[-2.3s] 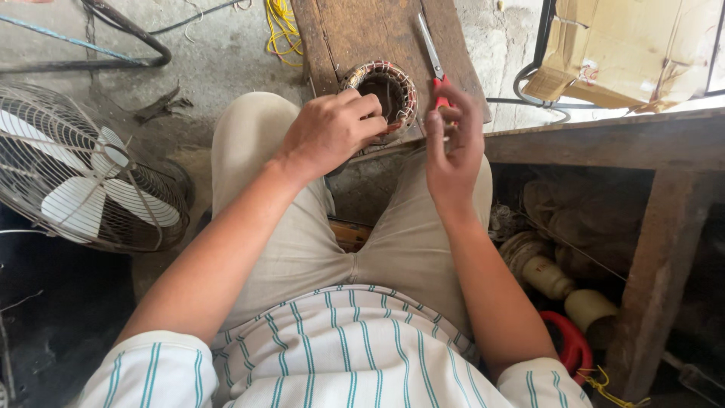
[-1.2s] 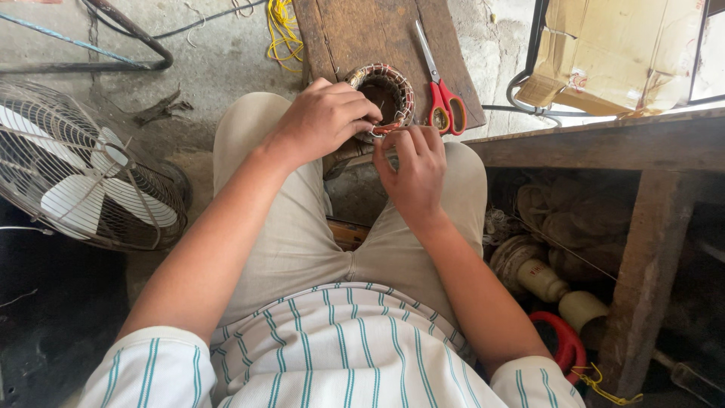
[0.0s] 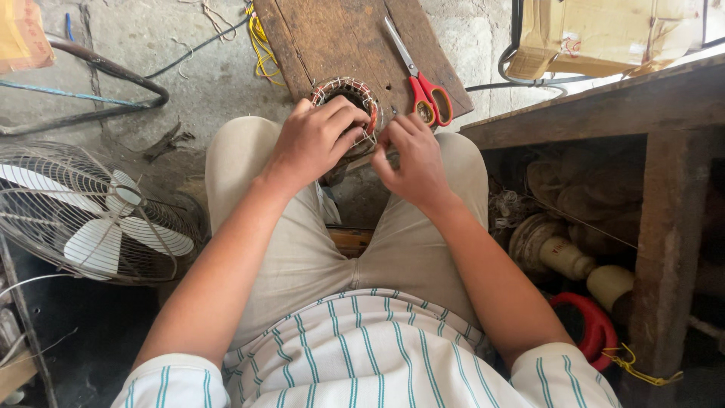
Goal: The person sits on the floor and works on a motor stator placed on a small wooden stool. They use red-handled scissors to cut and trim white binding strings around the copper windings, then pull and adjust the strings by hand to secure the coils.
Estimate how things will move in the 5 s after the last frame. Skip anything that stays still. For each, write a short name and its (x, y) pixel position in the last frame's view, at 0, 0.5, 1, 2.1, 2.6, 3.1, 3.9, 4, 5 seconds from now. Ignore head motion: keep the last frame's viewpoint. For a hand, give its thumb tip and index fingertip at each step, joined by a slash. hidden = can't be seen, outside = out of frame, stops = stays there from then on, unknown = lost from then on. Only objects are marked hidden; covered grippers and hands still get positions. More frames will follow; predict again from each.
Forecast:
white binding string: (374, 136) (374, 143) (370, 151) (361, 155) (359, 145) (355, 138) (355, 149) stops
left hand: (362, 131)/(363, 121) (367, 131)/(364, 120) (371, 142)/(360, 126) (367, 139)/(354, 131) (343, 93)/(339, 84) (354, 126)/(352, 120) (346, 131)/(353, 120) (346, 140)/(354, 123) (347, 148)/(352, 129)
right hand: (378, 149)/(386, 146) (390, 124)/(405, 136) (364, 155)/(380, 143) (366, 155)/(373, 151) (364, 155)/(369, 150) (376, 150)/(378, 142) (359, 157)/(364, 152) (361, 159)/(367, 154) (375, 152)/(380, 145)

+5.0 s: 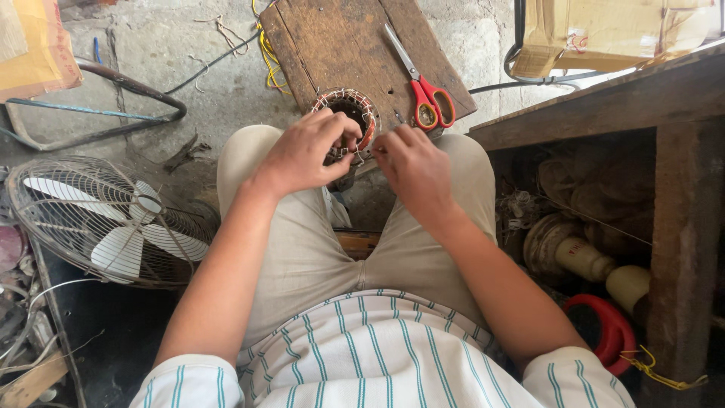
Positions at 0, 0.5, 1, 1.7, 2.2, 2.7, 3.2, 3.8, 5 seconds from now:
round motor stator with copper windings: (344, 126) (342, 125) (341, 124) (340, 127) (348, 120) (352, 111) (352, 112) (352, 115) (358, 114)
white binding string: (359, 155) (356, 150) (360, 157) (347, 185) (360, 166) (368, 152) (368, 155) (368, 155) (350, 130)
left hand: (349, 152)/(352, 133) (351, 157)/(352, 131) (359, 154)/(358, 135) (386, 260)/(386, 257) (384, 220)/(390, 218) (362, 133)/(364, 117) (363, 135)/(362, 111) (360, 133)/(359, 116) (319, 85)/(335, 78)
right hand: (377, 155)/(381, 148) (359, 158)/(365, 154) (375, 142)/(385, 137) (352, 170)/(355, 141) (373, 156)/(368, 132) (377, 145)/(377, 138) (377, 149)/(383, 141) (387, 135)/(390, 132) (365, 152)/(376, 134)

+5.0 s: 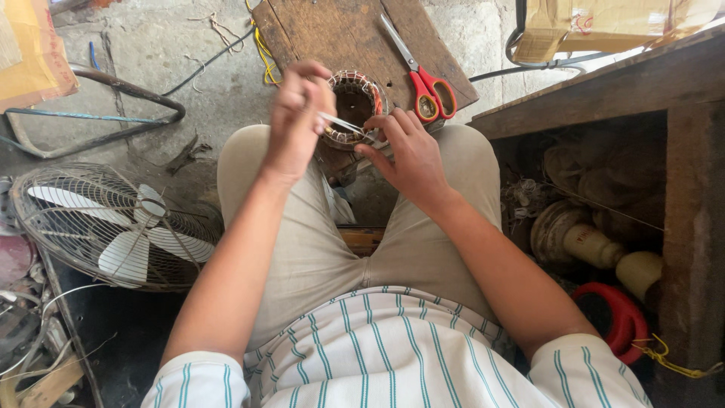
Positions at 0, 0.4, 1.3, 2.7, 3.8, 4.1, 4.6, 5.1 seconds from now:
white binding string: (343, 125) (338, 110) (361, 131) (360, 133) stops
left hand: (310, 80)/(326, 72) (304, 69)/(301, 49) (355, 130)/(354, 119) (348, 125)/(359, 115) (348, 129)/(360, 114) (348, 128)/(360, 115) (348, 126)/(360, 108) (347, 125)/(362, 106)
right hand: (360, 147)/(370, 128) (371, 139)/(372, 131) (366, 147)/(372, 135) (371, 142)/(367, 135) (376, 156)/(376, 147) (362, 152)/(376, 138) (370, 145)/(379, 145) (366, 146)/(364, 129)

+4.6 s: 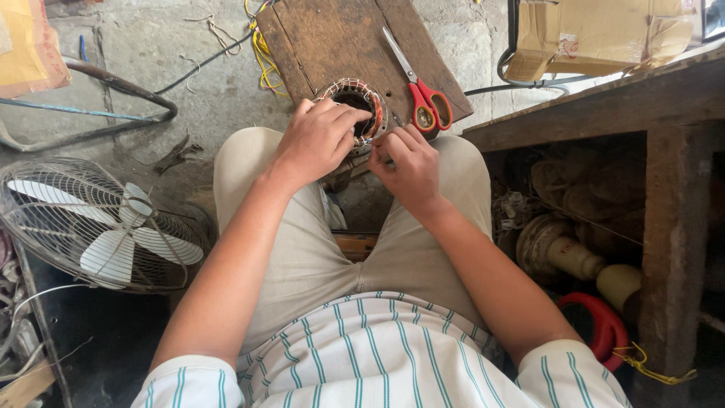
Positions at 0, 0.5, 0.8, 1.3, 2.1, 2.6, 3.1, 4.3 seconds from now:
round motor stator with copper windings: (351, 116) (350, 115) (351, 115) (354, 115) (338, 121) (340, 123) (338, 126) (353, 118)
white binding string: (368, 142) (365, 145) (363, 140) (369, 142) (357, 145) (360, 151) (355, 157) (367, 173)
left hand: (353, 132)/(366, 115) (352, 130)/(368, 113) (351, 130)/(368, 105) (357, 133)/(368, 119) (337, 140)/(350, 123) (338, 141)/(349, 125) (337, 143)/(347, 129) (356, 135)/(368, 112)
right hand: (373, 151)/(383, 152) (370, 153)/(370, 136) (372, 149)/(373, 143) (379, 154)/(384, 145) (360, 160)/(366, 147) (363, 169)/(366, 166) (351, 177)/(365, 179) (376, 212)/(390, 226)

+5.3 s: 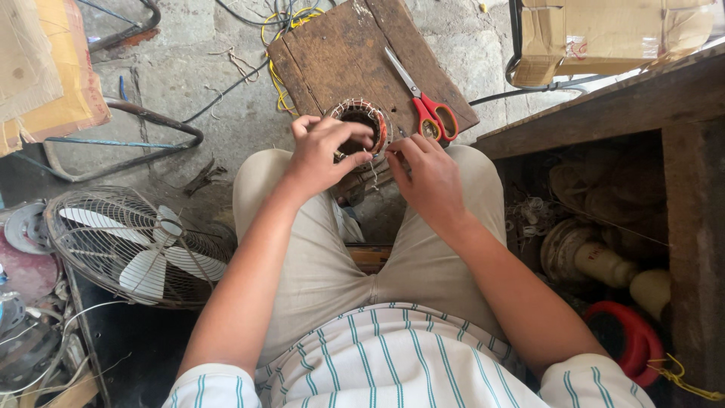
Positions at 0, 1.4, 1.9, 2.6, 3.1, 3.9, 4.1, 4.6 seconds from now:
white binding string: (374, 170) (370, 168) (362, 153) (394, 112) (397, 113) (395, 113) (395, 114) (385, 110)
left hand: (370, 156)/(366, 136) (371, 159)/(366, 154) (362, 136)/(350, 137) (338, 116)/(339, 122) (343, 124)/(343, 101) (354, 143)/(353, 134) (352, 166)/(352, 152) (350, 161)/(354, 150)
right hand: (388, 155)/(393, 151) (381, 150)/(389, 144) (364, 164)/(367, 160) (405, 147)/(415, 105) (367, 170)/(367, 162) (362, 180)/(364, 169) (365, 182)/(367, 172) (353, 192)/(356, 185)

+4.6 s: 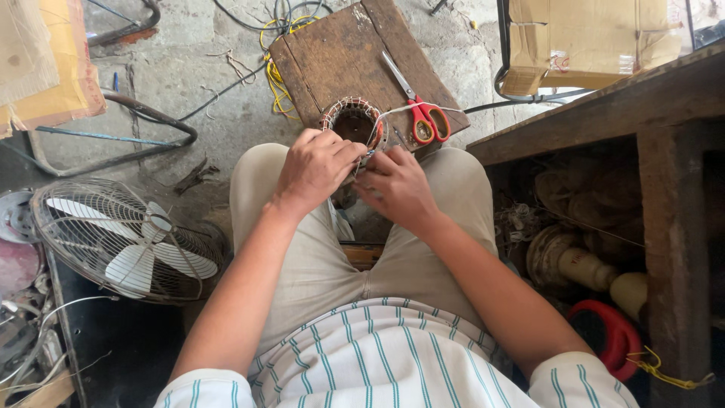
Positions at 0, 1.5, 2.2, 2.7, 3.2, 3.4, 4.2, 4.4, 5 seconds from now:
white binding string: (393, 112) (361, 167) (366, 181) (363, 173) (361, 172) (362, 169) (364, 164) (377, 174) (373, 178)
left hand: (356, 160)/(362, 149) (349, 170)/(349, 155) (354, 174)/(350, 170) (352, 173)/(352, 170) (354, 155)/(350, 147) (354, 154)/(354, 144) (360, 161)/(365, 149) (359, 160)/(365, 149) (364, 148)/(363, 143)
right hand: (358, 190)/(362, 183) (362, 170)/(360, 165) (375, 172)/(380, 168) (368, 170)/(374, 164) (361, 167)/(371, 162) (366, 160)/(367, 162) (382, 153)/(384, 132) (389, 152)/(382, 129) (382, 216)/(373, 223)

